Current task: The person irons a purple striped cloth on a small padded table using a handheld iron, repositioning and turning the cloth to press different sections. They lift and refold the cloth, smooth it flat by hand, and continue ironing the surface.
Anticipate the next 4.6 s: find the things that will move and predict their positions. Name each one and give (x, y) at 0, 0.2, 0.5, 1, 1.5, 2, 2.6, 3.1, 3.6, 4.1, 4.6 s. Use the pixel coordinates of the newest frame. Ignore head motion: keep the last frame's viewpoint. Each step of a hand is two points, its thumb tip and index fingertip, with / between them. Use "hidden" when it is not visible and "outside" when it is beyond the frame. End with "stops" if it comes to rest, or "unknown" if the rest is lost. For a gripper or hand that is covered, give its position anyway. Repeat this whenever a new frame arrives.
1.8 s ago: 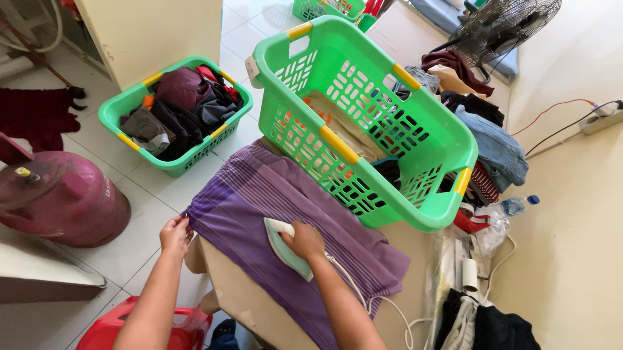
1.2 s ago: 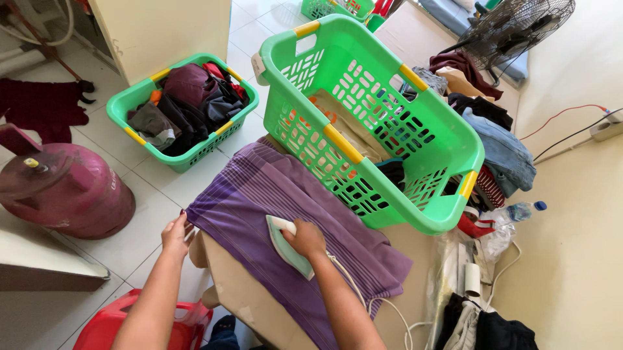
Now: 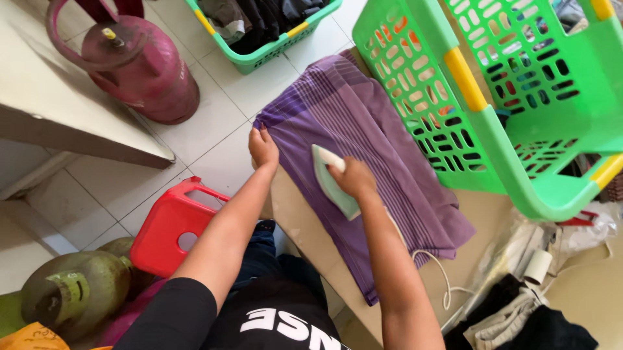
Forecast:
mint green and white iron: (334, 181) (314, 194) (340, 212) (364, 237) (382, 282) (397, 266) (390, 280) (404, 286) (435, 307) (428, 310) (428, 310)
purple striped cloth: (355, 165) (351, 159) (347, 159) (342, 158) (335, 163) (347, 161) (347, 161) (347, 161) (347, 161) (352, 166) (356, 170)
left hand: (261, 119)/(262, 121) (259, 119)/(258, 126) (251, 116)/(251, 124) (246, 109)/(245, 112) (243, 105)/(236, 108) (341, 193)/(351, 171) (339, 203)/(348, 184) (311, 182)/(313, 167) (284, 174)/(276, 160) (280, 120)/(269, 116) (288, 95)/(286, 101)
right hand: (328, 168)/(342, 166) (310, 180)/(324, 180) (342, 195)/(356, 203) (369, 222)/(381, 231) (394, 270)/(401, 284) (412, 251)/(417, 263) (406, 270)/(410, 284) (418, 274)/(426, 288) (414, 278)/(444, 279) (362, 275)/(381, 273) (362, 272)/(380, 266)

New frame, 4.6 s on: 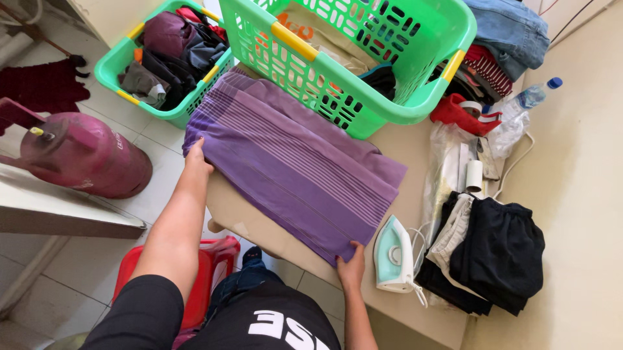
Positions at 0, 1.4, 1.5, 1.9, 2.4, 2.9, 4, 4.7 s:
purple striped cloth: (293, 167) (268, 198) (268, 201) (269, 207) (272, 189) (289, 182) (287, 197) (283, 202)
left hand: (204, 128)/(209, 134) (142, 202)/(151, 195) (139, 209)/(147, 201) (141, 230)/(148, 227) (142, 242)/(146, 242) (152, 195)/(143, 188) (236, 114)/(242, 94) (219, 117)/(223, 111)
right hand: (338, 255)/(352, 243) (337, 330)/(335, 300) (334, 340)/(330, 310) (327, 349)/(323, 326) (381, 289)/(383, 281) (390, 218)/(399, 208) (395, 201)/(404, 195) (404, 203)/(403, 202)

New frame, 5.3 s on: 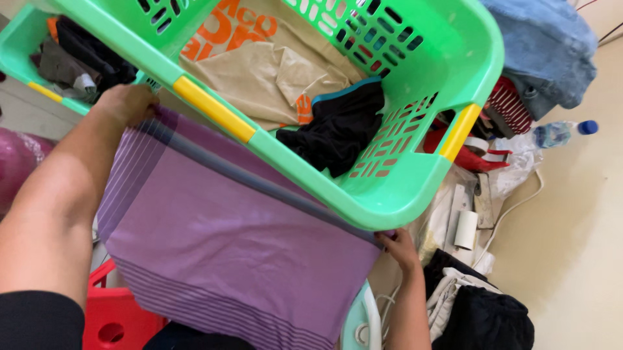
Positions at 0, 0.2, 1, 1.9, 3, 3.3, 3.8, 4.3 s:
mint green and white iron: (362, 326) (362, 326) (362, 326) (364, 303) (258, 267) (276, 232) (280, 247) (292, 268)
left hand: (154, 115)/(158, 107) (154, 104)/(153, 95) (242, 222)/(251, 196) (269, 262)/(269, 239) (211, 240)/(206, 217) (215, 233)/(212, 209) (214, 239)/(211, 214) (211, 235)/(209, 211)
right hand: (379, 236)/(378, 231) (381, 233)/(382, 229) (398, 249)/(413, 243) (375, 278)/(380, 285) (261, 250)/(282, 246) (285, 214)/(305, 215) (289, 234)/(307, 232) (300, 254)/(318, 258)

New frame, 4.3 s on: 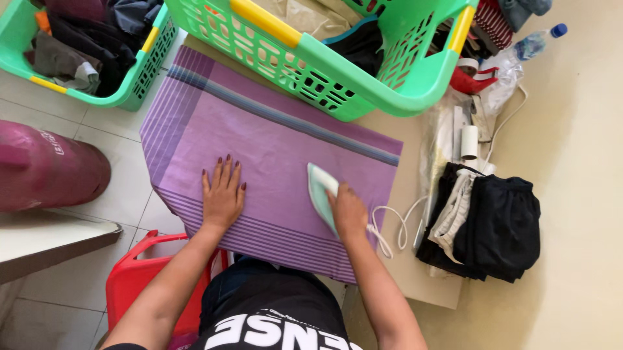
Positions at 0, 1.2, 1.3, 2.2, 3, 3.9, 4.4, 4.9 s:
mint green and white iron: (324, 199) (358, 230) (363, 219) (379, 155) (359, 182) (219, 143) (216, 87) (229, 121)
left hand: (243, 185)/(238, 164) (294, 196)/(301, 174) (294, 197)/(301, 175) (273, 222)/(270, 199) (208, 225)/(184, 214) (189, 173)/(161, 160) (194, 173)/(174, 156) (191, 165)/(172, 150)
right hand: (327, 192)/(343, 193) (362, 223)/(376, 230) (366, 211)/(379, 217) (379, 142)/(392, 142) (349, 168)/(362, 154) (216, 133)/(230, 121) (214, 71)/(234, 67) (226, 107)/(241, 100)

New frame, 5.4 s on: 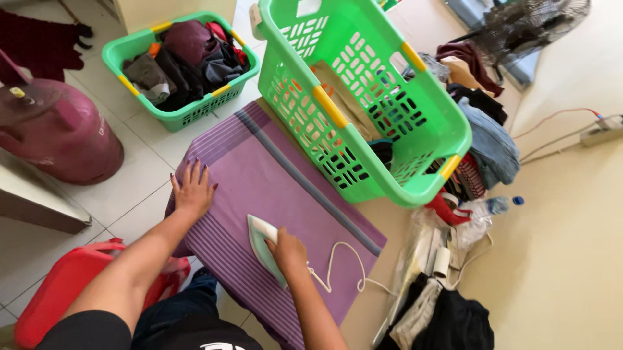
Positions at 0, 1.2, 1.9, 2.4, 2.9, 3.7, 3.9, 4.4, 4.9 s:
mint green and white iron: (267, 250) (281, 213) (292, 167) (290, 230) (228, 186) (238, 215) (241, 250) (290, 284) (312, 229)
purple striped cloth: (273, 219) (273, 219) (273, 219) (273, 219) (274, 220) (264, 229) (261, 231) (267, 217) (259, 224)
left hand: (217, 183)/(208, 161) (231, 194)/(234, 175) (229, 202)/(230, 183) (194, 216)/(187, 194) (178, 232)/(182, 238) (168, 272)/(180, 267) (151, 270)/(162, 263) (193, 292)/(195, 281) (213, 297)/(214, 291)
right hand: (266, 240)/(280, 236) (283, 209)/(298, 206) (295, 163)/(307, 165) (295, 225)/(307, 226) (239, 185)/(254, 181) (241, 203)/(256, 197) (241, 232)/(256, 225) (295, 273)/(310, 265) (315, 217)/(330, 216)

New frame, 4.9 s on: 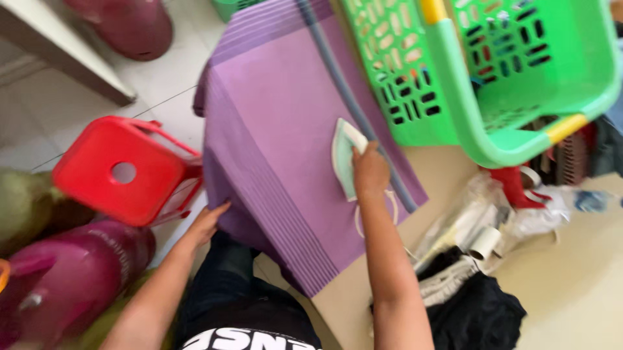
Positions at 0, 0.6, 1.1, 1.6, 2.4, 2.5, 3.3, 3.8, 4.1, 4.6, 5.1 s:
mint green and white iron: (348, 158) (408, 196) (425, 208) (442, 198) (450, 202) stops
purple striped cloth: (292, 141) (289, 149) (291, 144) (295, 145) (294, 137) (293, 138) (284, 164) (293, 162) (286, 152) (295, 150) (314, 177)
left hand: (231, 199)/(234, 195) (218, 194)/(220, 190) (210, 199)/(211, 196) (218, 190)/(215, 182) (227, 177)/(227, 173) (229, 174)/(228, 166) (191, 163)/(194, 159) (188, 151)/(159, 129) (278, 140)/(304, 114) (321, 131)/(332, 122) (283, 88)/(296, 79)
right hand: (354, 149)/(373, 152) (411, 184)/(425, 192) (428, 196)/(441, 205) (444, 184)/(466, 185) (376, 157)/(390, 152) (373, 153)/(380, 153) (394, 136)/(383, 145) (407, 139)/(392, 140) (347, 160)/(341, 156) (376, 222)/(376, 212) (440, 288)/(438, 277)

